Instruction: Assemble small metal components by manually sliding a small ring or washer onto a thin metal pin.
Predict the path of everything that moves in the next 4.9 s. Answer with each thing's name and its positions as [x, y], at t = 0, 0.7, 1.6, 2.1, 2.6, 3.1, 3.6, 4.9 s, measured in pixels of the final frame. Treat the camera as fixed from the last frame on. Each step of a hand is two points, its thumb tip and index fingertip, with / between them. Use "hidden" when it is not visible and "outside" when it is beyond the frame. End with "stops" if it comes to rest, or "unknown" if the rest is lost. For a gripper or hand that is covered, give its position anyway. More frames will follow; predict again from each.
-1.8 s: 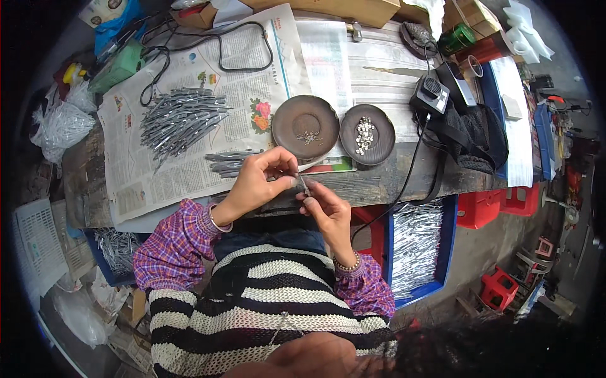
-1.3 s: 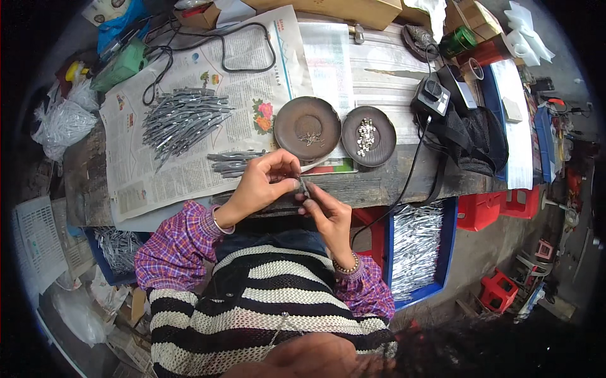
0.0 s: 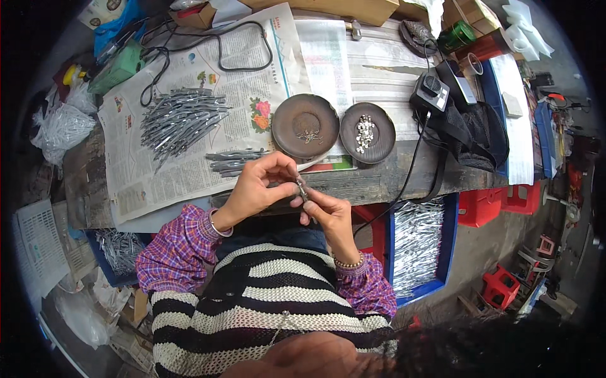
thin metal pin: [303, 194] [300, 192] [287, 185] [300, 186] [303, 189] stops
left hand: [294, 188]/[293, 174] [291, 186]/[294, 178] [290, 186]/[292, 181] [297, 190]/[303, 178] [299, 196]/[308, 185] stops
right hand: [305, 204]/[300, 186] [302, 204]/[297, 185] [365, 168]/[370, 157] [312, 195]/[317, 190] [314, 192]/[324, 185] [313, 192]/[316, 181] [313, 189]/[316, 185] [312, 191]/[315, 189]

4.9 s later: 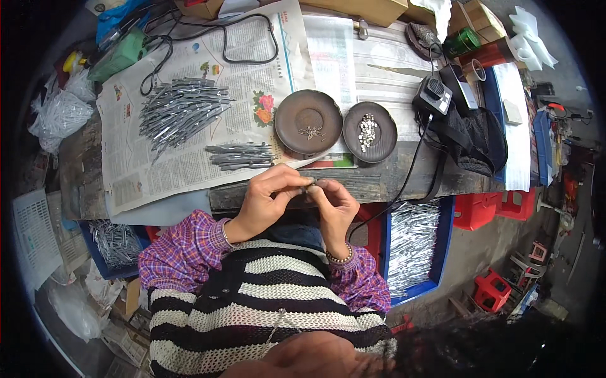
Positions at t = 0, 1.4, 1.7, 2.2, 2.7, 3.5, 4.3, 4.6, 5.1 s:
small bundle of metal pins: [241, 156] [241, 156] [241, 156] [241, 156] [241, 156] [241, 156] [241, 156] [255, 152] [256, 164]
left hand: [298, 190]/[307, 183] [298, 193]/[309, 185] [298, 191]/[310, 183] [299, 191]/[308, 184] [301, 192]/[309, 182] [303, 194]/[311, 184] [287, 181]/[296, 172] [249, 164]/[253, 136] [228, 164]/[243, 145]
right hand: [312, 188]/[315, 186] [315, 189]/[319, 191] [317, 187]/[316, 190] [322, 183]/[319, 180] [321, 183]/[323, 174] [318, 188]/[313, 191] [318, 192]/[315, 187] [305, 193]/[302, 189] [277, 192]/[279, 182]

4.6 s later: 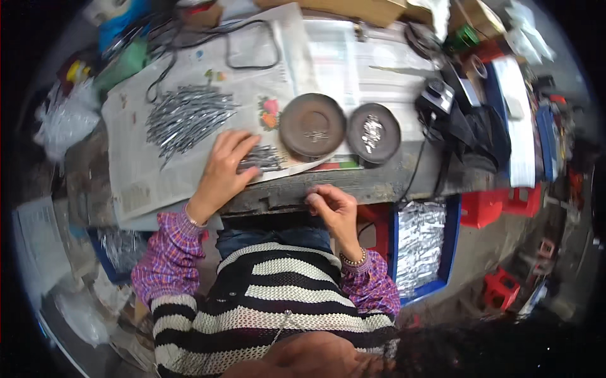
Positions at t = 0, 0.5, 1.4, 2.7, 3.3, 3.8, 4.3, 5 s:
small bundle of metal pins: [258, 159] [254, 168] [215, 133] [225, 135] [427, 246] [425, 239] hidden hidden
left hand: [252, 170]/[254, 143] [232, 171]/[245, 152] [222, 143]/[221, 121] [214, 149]/[209, 112] [196, 162]/[195, 139] [195, 169]/[195, 148] [216, 182]/[216, 157] [217, 187]/[221, 163]
right hand: [308, 196]/[305, 192] [281, 196]/[282, 187] [250, 184]/[264, 144] [225, 160]/[236, 114] [424, 240]/[431, 232] [426, 231]/[436, 228] [430, 233]/[431, 232] [440, 228]/[440, 225]

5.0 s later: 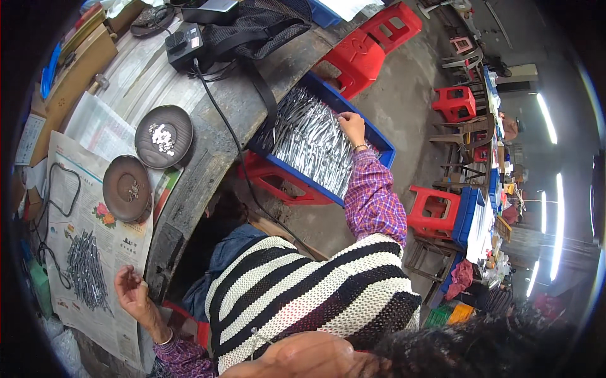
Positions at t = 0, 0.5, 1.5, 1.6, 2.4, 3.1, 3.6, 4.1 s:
right hand: [340, 119]/[338, 116] [326, 126]/[336, 132] [335, 112]/[341, 112] [335, 112]/[342, 112] [333, 116]/[335, 122] [338, 135]/[337, 137] [346, 126]/[347, 126] [343, 125]/[345, 120]

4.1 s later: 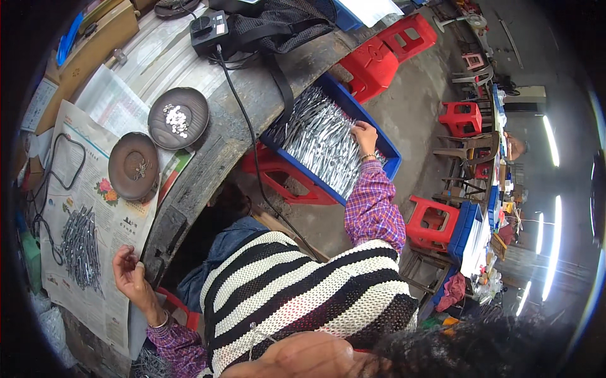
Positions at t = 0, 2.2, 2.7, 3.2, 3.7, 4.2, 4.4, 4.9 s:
left hand: [138, 265]/[126, 250] [148, 259]/[141, 252] [144, 272]/[136, 264] [136, 289]/[130, 284] [77, 270]/[71, 266] [75, 269]/[71, 268] [73, 272]/[69, 269] [75, 292]/[70, 288]

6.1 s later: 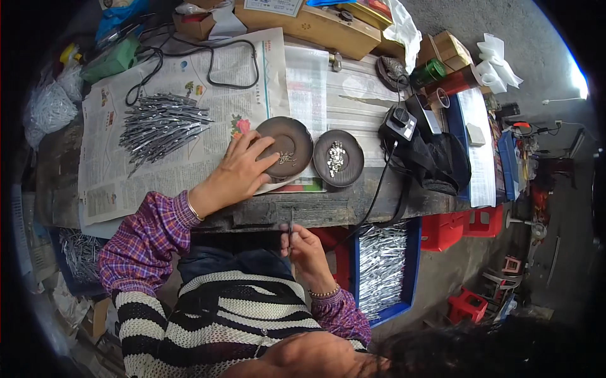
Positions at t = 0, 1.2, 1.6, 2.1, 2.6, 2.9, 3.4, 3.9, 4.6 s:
thin metal pin: [291, 232] [302, 224] [290, 229] [281, 226] [281, 227] [280, 232] [280, 231] [272, 235] [269, 237]
left hand: [263, 176]/[276, 157] [262, 168]/[266, 163] [264, 208]/[264, 203] [270, 220]/[270, 212] [271, 222]/[271, 213] [272, 226]/[274, 211] [275, 224]/[275, 209] [400, 360]/[421, 330] [345, 365]/[356, 362]
right hand: [295, 234]/[281, 227] [305, 230]/[293, 223] [293, 232]/[284, 219] [283, 239]/[281, 222] [282, 238]/[282, 221] [282, 242]/[275, 227] [281, 243]/[274, 228] [276, 245]/[265, 231] [272, 245]/[262, 231]

